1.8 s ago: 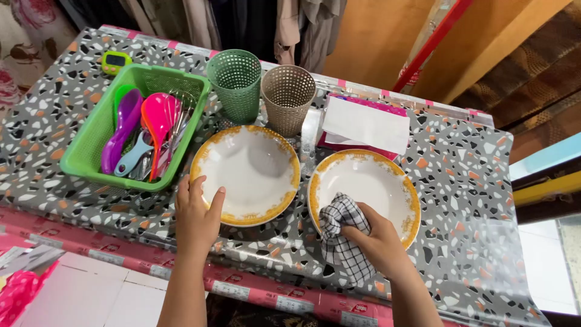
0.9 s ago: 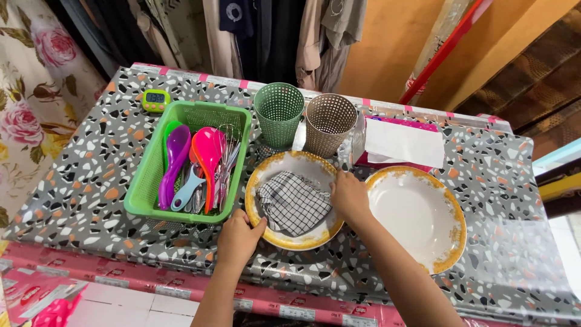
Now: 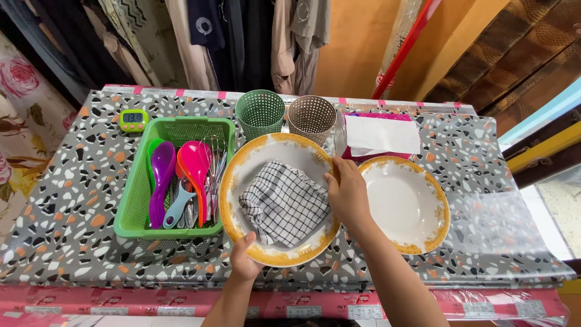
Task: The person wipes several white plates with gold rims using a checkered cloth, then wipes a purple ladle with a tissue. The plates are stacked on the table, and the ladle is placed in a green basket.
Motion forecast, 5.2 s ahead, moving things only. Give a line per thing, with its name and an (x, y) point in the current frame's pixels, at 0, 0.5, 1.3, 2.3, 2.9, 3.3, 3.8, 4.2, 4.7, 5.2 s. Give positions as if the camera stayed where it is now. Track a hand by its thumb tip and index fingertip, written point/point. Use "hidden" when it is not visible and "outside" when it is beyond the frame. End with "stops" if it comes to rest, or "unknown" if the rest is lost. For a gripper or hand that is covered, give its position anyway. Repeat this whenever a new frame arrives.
checkered cloth: (284, 203) (267, 209) (252, 197) (236, 203) (230, 226) (280, 197) (270, 242) (308, 189) (280, 225) (317, 172)
white gold-rimmed plate: (281, 200) (277, 208) (258, 229) (235, 227) (240, 224) (258, 213) (272, 201) (296, 217) (270, 191) (301, 213)
left hand: (249, 238)/(255, 228) (229, 239)/(239, 214) (214, 267)/(222, 206) (184, 267)/(192, 227) (185, 254)/(205, 218) (202, 253)/(209, 218) (219, 314)/(220, 269) (248, 284)/(249, 240) (237, 273)/(236, 238) (263, 249)/(270, 199)
right hand: (328, 177)/(332, 159) (247, 234)/(230, 208) (234, 202)/(226, 176) (215, 211)/(204, 181) (206, 250)/(200, 227) (249, 210)/(251, 175) (253, 267)/(234, 240) (284, 196)/(292, 165) (264, 244)/(248, 218) (301, 179)/(319, 154)

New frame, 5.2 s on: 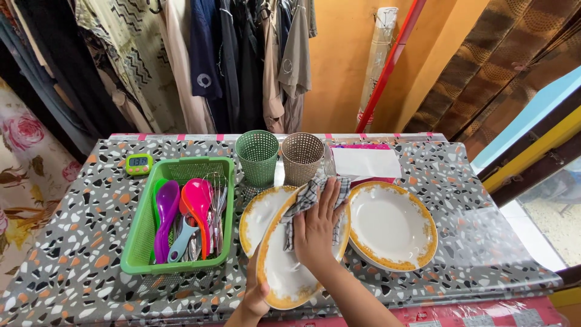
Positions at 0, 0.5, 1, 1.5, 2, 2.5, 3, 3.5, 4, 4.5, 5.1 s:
checkered cloth: (314, 205) (295, 262) (291, 222) (310, 264) (367, 243) (360, 229) (315, 220) (301, 219) (298, 247) (278, 244) (308, 224)
white gold-rimmed plate: (302, 245) (275, 233) (293, 246) (280, 238) (306, 222) (294, 233) (287, 238) (285, 239) (265, 220) stops
left hand: (269, 284)/(272, 235) (248, 277)/(232, 256) (236, 265)/(237, 228) (212, 249)/(233, 226) (236, 246)/(244, 231) (221, 247)/(246, 232) (242, 263)/(247, 284) (244, 261)/(252, 280) (204, 250)/(224, 226) (218, 246)/(243, 231) (210, 244)/(232, 224)
right hand: (300, 214)/(314, 189) (283, 286)/(265, 263) (265, 254)/(259, 217) (295, 294)/(282, 272) (365, 232)/(356, 229) (355, 226)/(348, 222) (312, 247)/(303, 223) (284, 242)/(275, 224) (297, 261)/(302, 235) (252, 278)/(239, 259) (304, 238)/(313, 201)

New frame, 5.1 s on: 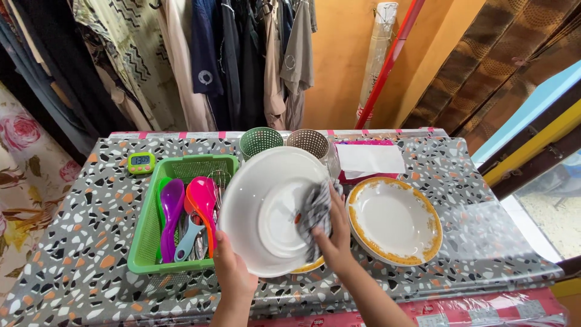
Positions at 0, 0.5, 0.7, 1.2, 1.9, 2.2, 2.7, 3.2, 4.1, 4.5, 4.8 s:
checkered cloth: (315, 214) (316, 208) (311, 231) (300, 217) (318, 241) (300, 236) (327, 212) (326, 214) (306, 251) (310, 230) (298, 204)
white gold-rimmed plate: (276, 212) (282, 216) (277, 212) (298, 219) (280, 203) (296, 219) (280, 212) (291, 217) (291, 210) (267, 214) (294, 229)
left hand: (218, 236)/(238, 216) (227, 237)/(249, 225) (217, 238)/(239, 223) (252, 240)/(273, 253) (219, 232)/(237, 208) (251, 241)/(276, 234) (222, 236)/(243, 216) (235, 234)/(254, 216) (212, 222)/(254, 209) (231, 253)/(230, 216) (254, 271)/(258, 234)
right hand: (312, 229)/(320, 192) (299, 223)/(296, 194) (296, 251)/(293, 224) (280, 250)/(264, 221) (307, 256)/(314, 228) (272, 260)/(263, 231) (328, 209)/(337, 181) (303, 221)/(307, 189) (297, 254)/(297, 242) (299, 241)/(293, 213) (281, 222)/(287, 183)

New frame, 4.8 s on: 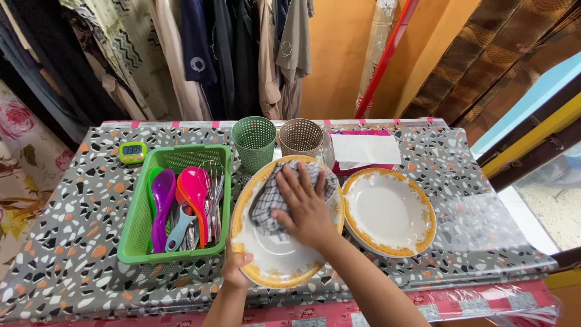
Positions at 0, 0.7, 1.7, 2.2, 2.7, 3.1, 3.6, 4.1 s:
checkered cloth: (290, 195) (302, 191) (347, 236) (411, 232) (430, 214) (429, 207) (432, 203) (433, 225)
white gold-rimmed plate: (287, 221) (286, 224) (289, 234) (357, 230) (381, 214) (383, 210) (386, 207) (391, 208)
left hand: (246, 262)/(250, 225) (244, 264)/(246, 222) (238, 239)/(254, 220) (325, 226)/(321, 204) (349, 209)/(334, 196) (354, 210)/(334, 202) (361, 208)/(342, 196) (311, 223)/(301, 213)
right hand: (273, 213)/(280, 174) (276, 209)/(287, 170) (338, 239)/(353, 211) (405, 232)/(411, 210) (426, 212)/(431, 195) (429, 203)/(431, 186) (432, 202)/(433, 184) (422, 228)/(423, 194)

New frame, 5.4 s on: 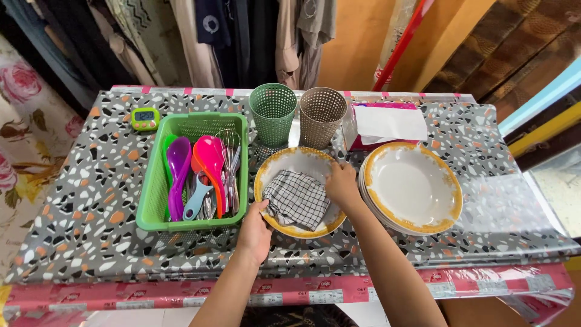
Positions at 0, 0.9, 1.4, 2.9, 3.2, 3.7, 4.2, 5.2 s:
checkered cloth: (297, 198) (286, 201) (323, 174) (341, 172) (327, 180) (319, 176) (302, 211) (295, 179)
white gold-rimmed plate: (302, 193) (300, 204) (317, 207) (296, 191) (322, 204) (319, 205) (285, 189) (304, 197)
left hand: (268, 198)/(271, 194) (258, 244)/(260, 216) (280, 253)/(288, 205) (269, 244)/(258, 205) (289, 247)/(291, 204) (284, 253)/(279, 208) (252, 237)/(254, 206) (267, 224)/(268, 192)
right hand: (328, 176)/(333, 167) (264, 223)/(260, 196) (304, 180)/(321, 149) (319, 188)/(318, 159) (305, 195)/(297, 167) (297, 194)/(305, 154) (288, 232)/(281, 195) (270, 193)/(271, 163)

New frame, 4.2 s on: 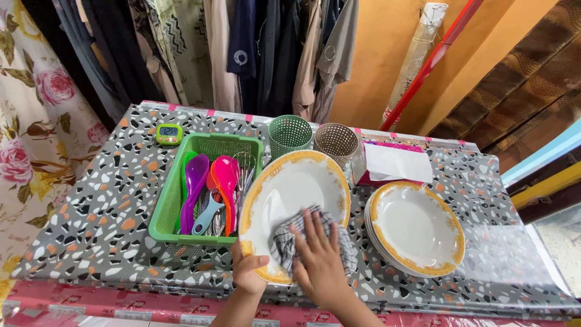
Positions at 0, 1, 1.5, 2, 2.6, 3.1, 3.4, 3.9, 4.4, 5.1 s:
checkered cloth: (310, 241) (307, 208) (317, 228) (319, 213) (371, 202) (337, 238) (364, 214) (322, 247) (334, 215) (338, 209)
white gold-rimmed plate: (295, 217) (313, 227) (289, 208) (320, 228) (328, 226) (319, 223) (327, 228) (302, 220) (330, 233) (335, 238)
left hand: (259, 262)/(265, 231) (274, 251)/(278, 219) (250, 249)/(257, 206) (279, 257)/(287, 220) (286, 258)/(296, 221) (282, 260)/(289, 223) (288, 262)/(296, 225) (264, 251)/(263, 223) (288, 256)/(298, 229) (295, 256)/(307, 233)
right hand: (295, 261)/(292, 223) (281, 220)/(287, 191) (293, 241)/(290, 213) (288, 222)/(287, 195) (338, 210)/(340, 182) (315, 255)/(306, 228) (339, 223)/(341, 196) (300, 266)/(287, 242) (304, 233)/(304, 202) (309, 235)/(314, 194)

